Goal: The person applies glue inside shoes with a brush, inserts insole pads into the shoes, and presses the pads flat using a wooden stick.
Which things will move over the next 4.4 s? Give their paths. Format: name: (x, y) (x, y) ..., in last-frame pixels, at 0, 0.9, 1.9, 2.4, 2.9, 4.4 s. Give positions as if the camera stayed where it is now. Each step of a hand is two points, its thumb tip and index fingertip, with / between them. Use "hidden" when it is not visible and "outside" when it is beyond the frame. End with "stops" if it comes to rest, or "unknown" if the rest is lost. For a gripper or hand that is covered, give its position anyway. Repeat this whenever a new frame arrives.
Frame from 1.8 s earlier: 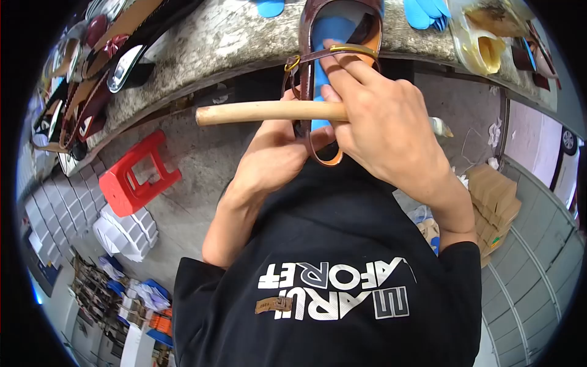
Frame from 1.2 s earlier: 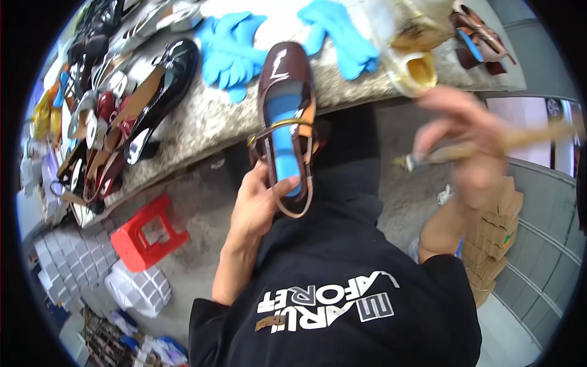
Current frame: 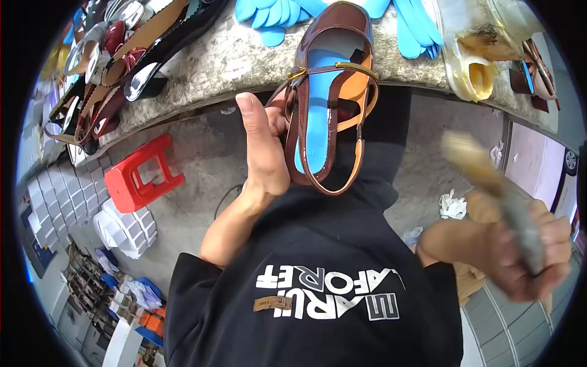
wooden-handled glue brush: (518, 225) (370, 156) (395, 149) (429, 207) (387, 60) (391, 52)
brown slingback shoe with gold buckle: (328, 92) (310, 101) (344, 89) (336, 90) (159, 61) (514, 27)
blue insole pad: (318, 110) (305, 117) (343, 108) (335, 111) (178, 100) (514, 38)
left hand: (240, 88)/(319, 115) (230, 79)/(226, 54) (301, 149)/(321, 79) (261, 161)/(301, 95) (135, 179)/(170, 108) (523, 23)/(507, 21)
right hand: (532, 223)/(525, 203) (370, 127)/(376, 131) (382, 85)/(391, 105) (436, 209)/(436, 202) (429, 75)/(430, 73) (542, 110)/(557, 118)

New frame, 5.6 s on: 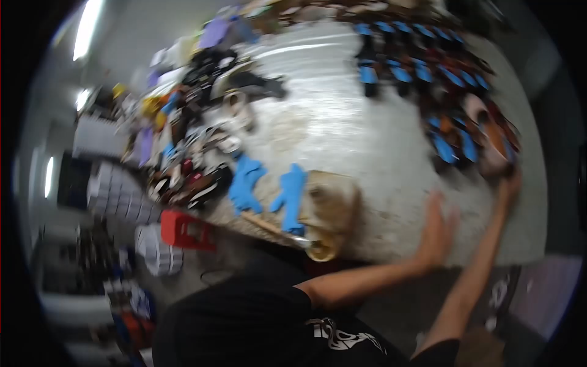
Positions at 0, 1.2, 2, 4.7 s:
pink slingback shoe: (489, 136) (503, 138) stops
black double-strap slingback shoe: hidden (164, 111) (195, 150) (186, 146)
black double-strap slingback shoe: hidden (158, 117) (195, 154) (176, 164)
left hand: (449, 211)/(433, 192) (171, 139)/(168, 124) (181, 132)/(188, 125) (203, 141)/(190, 129)
right hand: (506, 166)/(513, 159) (426, 252)/(433, 246) (429, 262)/(436, 259) (342, 292)/(348, 294)

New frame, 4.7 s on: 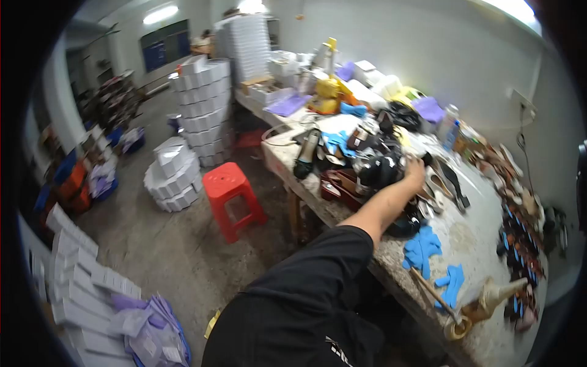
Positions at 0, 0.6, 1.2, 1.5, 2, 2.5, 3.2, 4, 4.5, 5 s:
wooden-handled glue brush: (435, 295) (435, 295) (435, 295) (435, 295) (440, 300) (511, 313) (496, 338) (431, 316) (413, 310) (411, 314)
brown double-strap slingback shoe: (413, 165) (425, 227) (406, 285) (409, 283) (396, 271) (392, 261) (402, 285) stops
left hand: (421, 187)/(416, 165) (418, 247)/(428, 209) (386, 285)/(394, 284) (393, 286)/(401, 288) (377, 268)/(387, 269) (362, 258)/(384, 265) (388, 278)/(394, 284) (397, 280)/(398, 277) (396, 280)/(394, 271) (394, 277)/(391, 272)
right hand: (445, 366)/outside (431, 289)/(429, 272) (447, 283)/(443, 281) (409, 301)/(423, 291) (458, 310)/(463, 302) (501, 315)/(497, 310) (503, 334)/(495, 335) (445, 324)/(443, 322) (416, 282)/(418, 283) (413, 287)/(417, 288)

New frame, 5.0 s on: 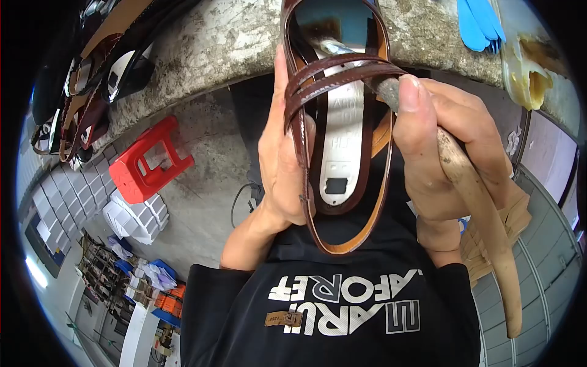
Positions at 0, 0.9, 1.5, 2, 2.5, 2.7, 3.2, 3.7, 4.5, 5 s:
wooden-handled glue brush: (442, 142) (418, 244) (427, 237) (552, 243) (422, 191) (417, 155) (437, 191) (444, 204) hidden hidden
brown double-strap slingback shoe: (341, 87) (337, 143) (335, 146) (342, 108) (358, 87) (355, 78) (355, 102) (352, 111) (374, 75) (368, 102)
blue insole pad: hidden hidden hidden hidden hidden hidden hidden hidden (485, 3) (522, 34)
left hand: (297, 116)/(288, 61) (261, 120)/(317, 82) (295, 131)/(334, 59) (287, 115)/(335, 78) (328, 131)/(294, 46) (337, 134)/(295, 40) (329, 146)/(296, 66) (286, 133)/(303, 103) (322, 119)/(343, 84) (331, 130)/(375, 137)
right hand: (401, 92)/(421, 96) (433, 238)/(439, 227) (397, 251)/(408, 245) (540, 326)/(528, 293) (404, 141)/(421, 127) (386, 93)/(412, 83) (430, 181)/(436, 169) (457, 215)/(443, 185) unknown

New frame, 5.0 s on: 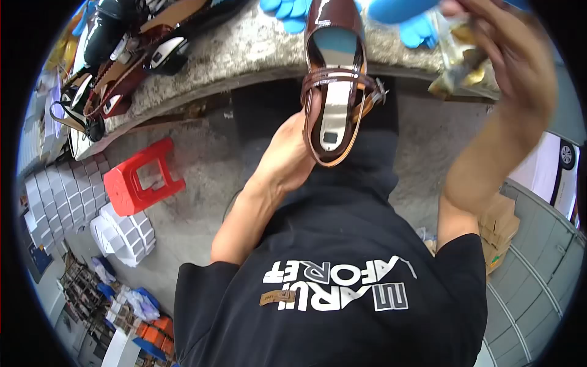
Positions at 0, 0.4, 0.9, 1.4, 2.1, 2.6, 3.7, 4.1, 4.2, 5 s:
wooden-handled glue brush: (482, 48) (367, 88) (363, 86) (358, 84) (340, 164) (352, 108) (544, 173) (415, 124) (394, 99) (429, 131)
brown double-strap slingback shoe: (335, 78) (334, 91) (331, 89) (328, 88) (336, 78) (340, 69) (374, 60) (357, 53) (350, 55) (337, 79)
blue insole pad: (404, 7) (337, 112) (334, 108) (332, 109) (334, 94) (340, 79) (371, 78) (357, 73) (352, 73) (332, 93)
left hand: (312, 91)/(344, 108) (315, 94)/(343, 108) (334, 124)/(338, 110) (335, 143)/(337, 117) (337, 125)/(338, 105) (333, 126)/(340, 108) (293, 65)/(344, 72) (276, 71)/(352, 75) (278, 76)/(350, 77) (287, 81)/(348, 83)
right hand: (446, 2)/outside (346, 97)/(364, 89) (345, 90)/(366, 82) (338, 89)/(358, 83) (349, 123)/(348, 103) (367, 115)/(367, 100) (552, 193)/(544, 173) (399, 89)/(404, 86) (373, 64)/(378, 63) (415, 93)/(405, 98)

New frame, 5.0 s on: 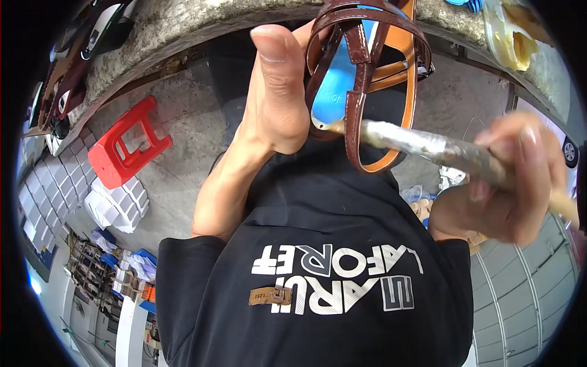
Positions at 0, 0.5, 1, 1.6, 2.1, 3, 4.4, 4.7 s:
wooden-handled glue brush: (495, 170) (563, 241) (534, 193) (553, 205) (542, 197) hidden (483, 79) (490, 107)
black double-strap slingback shoe: hidden hidden hidden hidden hidden (348, 18) (362, 27) (363, 34)
right hand: (492, 98)/(467, 92) (568, 243)/(573, 222) (546, 192)/(539, 178) (559, 225)/(561, 181) (551, 217)/(547, 182) unknown

